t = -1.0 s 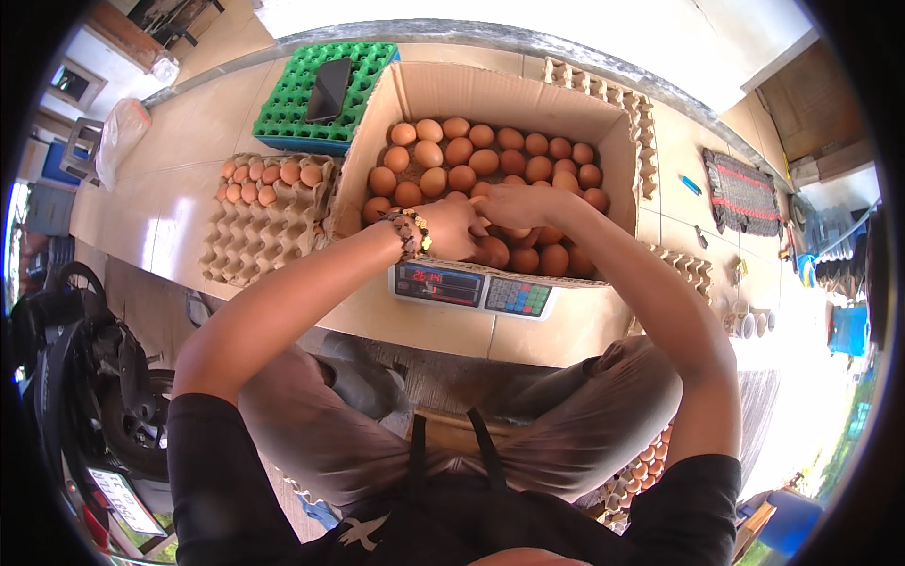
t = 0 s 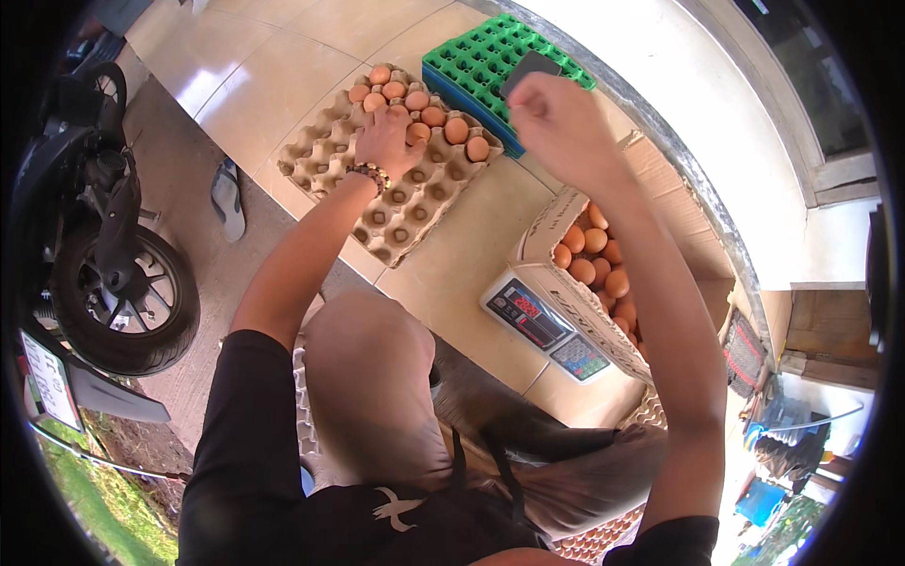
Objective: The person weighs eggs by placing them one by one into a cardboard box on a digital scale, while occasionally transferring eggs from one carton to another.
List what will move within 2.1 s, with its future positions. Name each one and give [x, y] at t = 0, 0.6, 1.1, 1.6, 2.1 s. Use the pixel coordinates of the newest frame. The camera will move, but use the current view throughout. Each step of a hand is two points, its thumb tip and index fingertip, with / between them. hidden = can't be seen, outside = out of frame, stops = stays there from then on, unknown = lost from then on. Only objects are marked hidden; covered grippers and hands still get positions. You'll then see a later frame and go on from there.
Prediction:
brown egg: [457, 130] [504, 118] [525, 130] [674, 261] hidden
brown egg: [478, 149] [478, 149] [493, 127] [655, 247] [627, 253]
brown egg: [419, 133] [425, 128] [418, 117] [633, 220] [598, 285]
brown egg: hidden hidden [397, 106] [636, 181] hidden
left hand: [420, 143]/[406, 121] [436, 145]/[412, 129] [432, 128]/[413, 122] [616, 234]/[621, 188] [581, 288]/[585, 265]
right hand: [526, 118]/[526, 107] [480, 106]/[494, 117] [484, 122]/[503, 128] [662, 236]/[651, 239] [627, 257]/[613, 251]

